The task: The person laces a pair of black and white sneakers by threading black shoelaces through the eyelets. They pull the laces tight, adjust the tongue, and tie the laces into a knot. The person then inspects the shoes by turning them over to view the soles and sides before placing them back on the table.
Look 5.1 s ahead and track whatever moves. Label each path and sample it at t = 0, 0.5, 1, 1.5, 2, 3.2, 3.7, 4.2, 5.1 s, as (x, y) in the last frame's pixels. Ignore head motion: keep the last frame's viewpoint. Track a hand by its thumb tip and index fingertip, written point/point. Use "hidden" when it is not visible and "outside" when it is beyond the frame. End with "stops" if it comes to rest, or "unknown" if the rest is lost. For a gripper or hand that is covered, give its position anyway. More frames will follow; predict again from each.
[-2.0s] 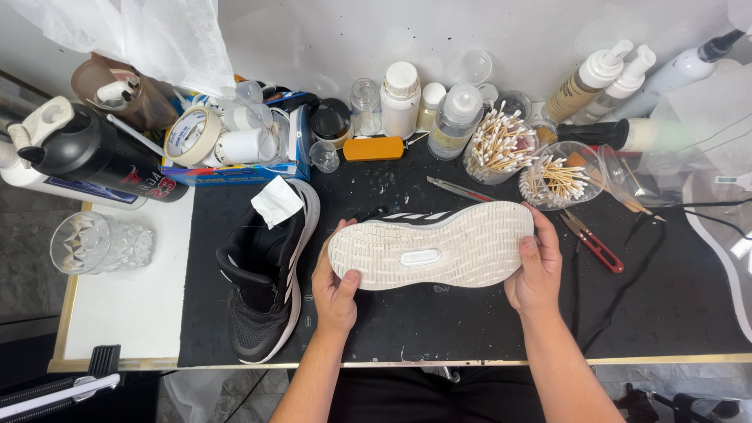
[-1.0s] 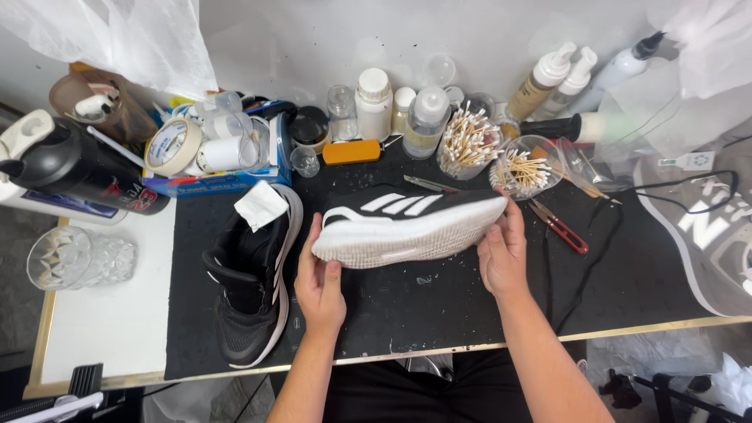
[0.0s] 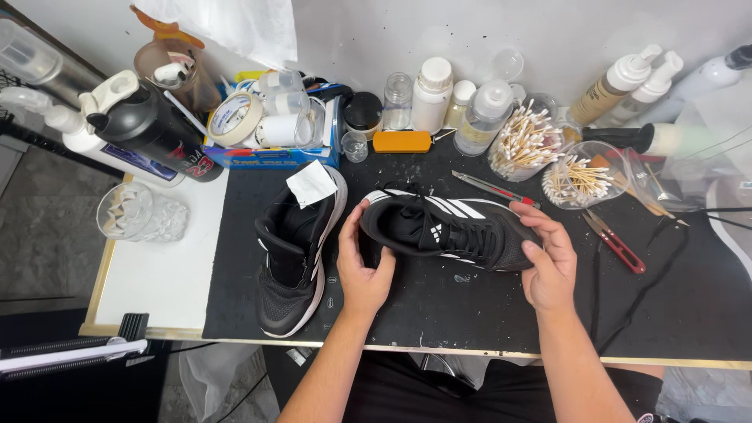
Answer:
black and white laced sneaker: (449, 231) (452, 237) (452, 242) (451, 239) (451, 232) (445, 255) stops
left hand: (391, 245)/(360, 203) (400, 250)/(382, 208) (406, 246)/(406, 203) (402, 249)/(401, 207) (433, 262)/(421, 218) (503, 277)/(504, 254) (501, 276)/(493, 249) (476, 281)/(480, 235) (484, 280)/(479, 247)
right hand: (526, 248)/(527, 222) (530, 266)/(530, 224) (525, 261)/(527, 229) (507, 254)/(515, 218) (548, 245)/(515, 217) (526, 287)/(526, 213) (521, 283)/(526, 213) (510, 257)/(518, 219) (507, 243)/(516, 224)

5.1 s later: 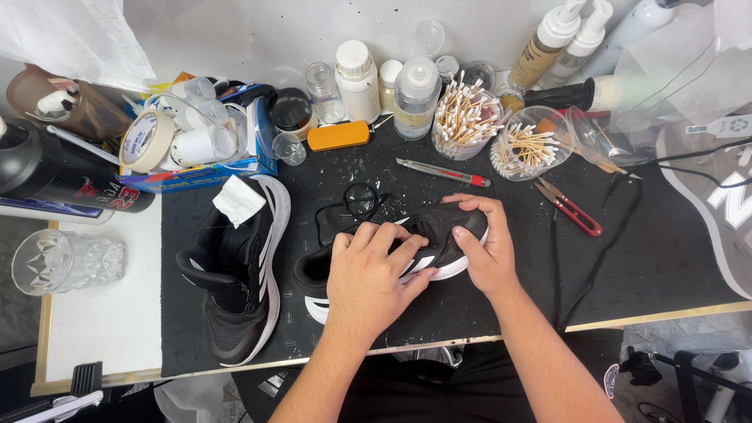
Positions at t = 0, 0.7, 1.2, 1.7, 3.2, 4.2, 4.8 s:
black and white laced sneaker: (391, 256) (390, 255) (401, 257) (413, 270) (409, 252) (397, 239) (401, 234)
left hand: (433, 274)/(423, 241) (429, 271)/(419, 237) (433, 305)/(433, 273) (365, 327)/(338, 268) (336, 250)/(339, 226) (348, 259)/(347, 253) (321, 265)/(349, 241)
right hand: (456, 229)/(464, 208) (440, 255)/(464, 196) (479, 215)/(464, 199) (492, 245)/(486, 201) (478, 224)/(484, 195) (473, 211)/(466, 196) (484, 232)/(490, 181)

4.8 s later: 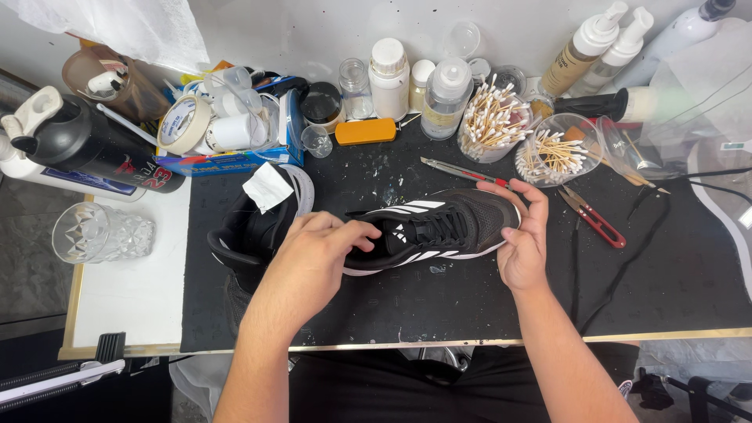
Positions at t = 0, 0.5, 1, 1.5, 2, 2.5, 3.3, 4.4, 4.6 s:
black and white laced sneaker: (423, 229) (423, 229) (423, 228) (424, 228) (419, 229) (426, 231) (427, 234) (429, 247) (429, 244)
left hand: (343, 254)/(373, 232) (346, 215)/(354, 203) (364, 235)/(368, 221) (375, 214)/(361, 208) (358, 256)/(355, 251) (384, 275)/(348, 214) (400, 253)/(369, 211) (431, 269)/(397, 240) (420, 242)/(393, 229)
right hand: (505, 233)/(514, 182) (500, 246)/(502, 183) (493, 232)/(505, 209) (491, 236)/(497, 211) (491, 237)/(493, 209) (495, 234)/(501, 200) (492, 243)/(506, 199) (501, 234)/(506, 202) (494, 234)/(508, 201)

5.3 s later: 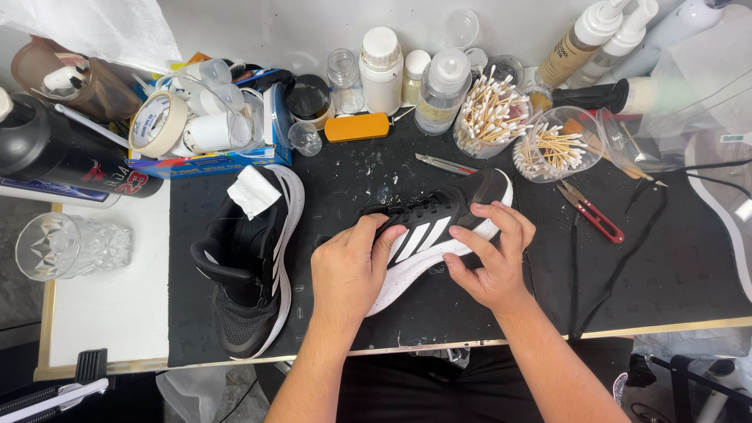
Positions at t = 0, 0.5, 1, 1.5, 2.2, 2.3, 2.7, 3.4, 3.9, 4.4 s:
black and white laced sneaker: (421, 236) (420, 237) (417, 237) (416, 236) (412, 232) (412, 233) (408, 234) (405, 236) (417, 236) (414, 234)
left hand: (403, 228)/(384, 223) (402, 228)/(387, 221) (395, 224)/(384, 217) (386, 220)/(385, 213) (373, 217)/(381, 206) (373, 217)/(380, 207) (373, 221)/(379, 208) (367, 257)/(339, 219) (401, 307)/(323, 231) (395, 294)/(327, 227)
right hand: (442, 251)/(454, 229) (445, 254)/(440, 232) (444, 251)/(445, 226) (447, 252)/(431, 245) (445, 247)/(443, 229) (444, 246)/(443, 230) (441, 249)/(455, 229) (439, 251)/(457, 228) (466, 236)/(486, 217) (471, 235)/(492, 216)

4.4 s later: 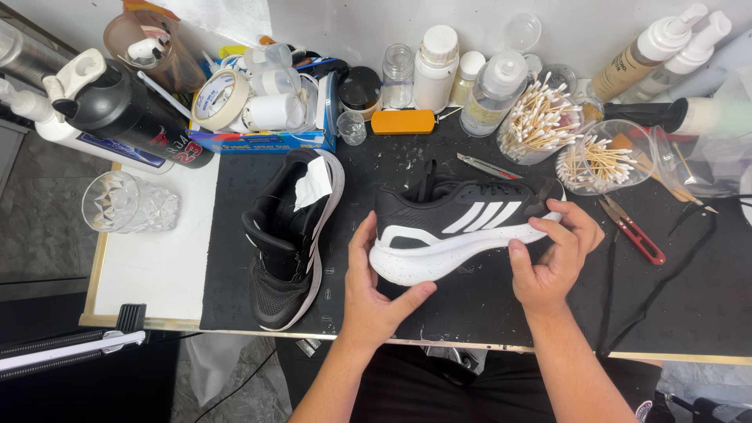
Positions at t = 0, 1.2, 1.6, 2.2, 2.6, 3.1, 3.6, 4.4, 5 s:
black and white laced sneaker: (464, 226) (459, 224) (430, 239) (351, 299) (347, 306) (347, 306) (347, 306) (347, 306) (391, 292)
black and white sneaker with tag: (290, 240) (290, 240) (285, 232) (263, 221) (381, 232) (503, 229) (535, 234) (547, 229) (544, 218)
left hand: (432, 286)/(371, 215) (372, 262)/(349, 230) (282, 250)/(251, 231) (221, 234)/(214, 229) (304, 222)/(320, 203) (440, 243)/(434, 200) (505, 238)/(479, 225) (520, 248)/(515, 202) (392, 301)/(370, 242)
right hand: (511, 238)/(535, 221) (532, 223)/(561, 184) (519, 230)/(515, 199) (434, 262)/(419, 238) (518, 213)/(444, 209) (544, 261)/(521, 216) (564, 265)/(543, 221) (563, 271)/(556, 210) (577, 256)/(588, 204)

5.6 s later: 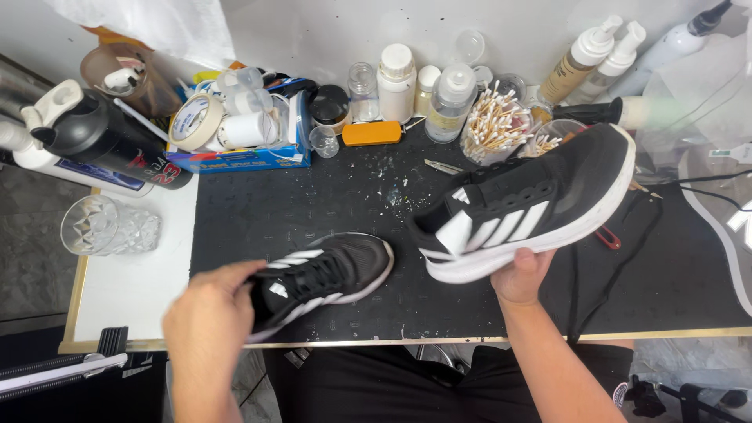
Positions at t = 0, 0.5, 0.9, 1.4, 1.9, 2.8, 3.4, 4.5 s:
black and white laced sneaker: (308, 282) (265, 263) stops
black and white sneaker with tag: (525, 208) (519, 281) (410, 274) (398, 256) (400, 246) stops
loose black shoelace: (635, 253) (635, 253) (635, 253) (635, 253) (621, 269) (612, 284) (609, 294) (558, 303)
left hand: (245, 284)/(260, 263) (240, 230)/(262, 209) (426, 294)/(365, 234) (400, 257)/(354, 217) (423, 305)/(399, 284) (567, 311)/(555, 304) (410, 269)/(401, 262) outside
right hand: (517, 251)/(537, 203) (467, 308)/(478, 272) (440, 322)/(439, 264) (589, 268)/(597, 259) (643, 221)/(649, 209) (674, 211)/(675, 207) (441, 293)/(452, 256) (460, 237)/(459, 219)

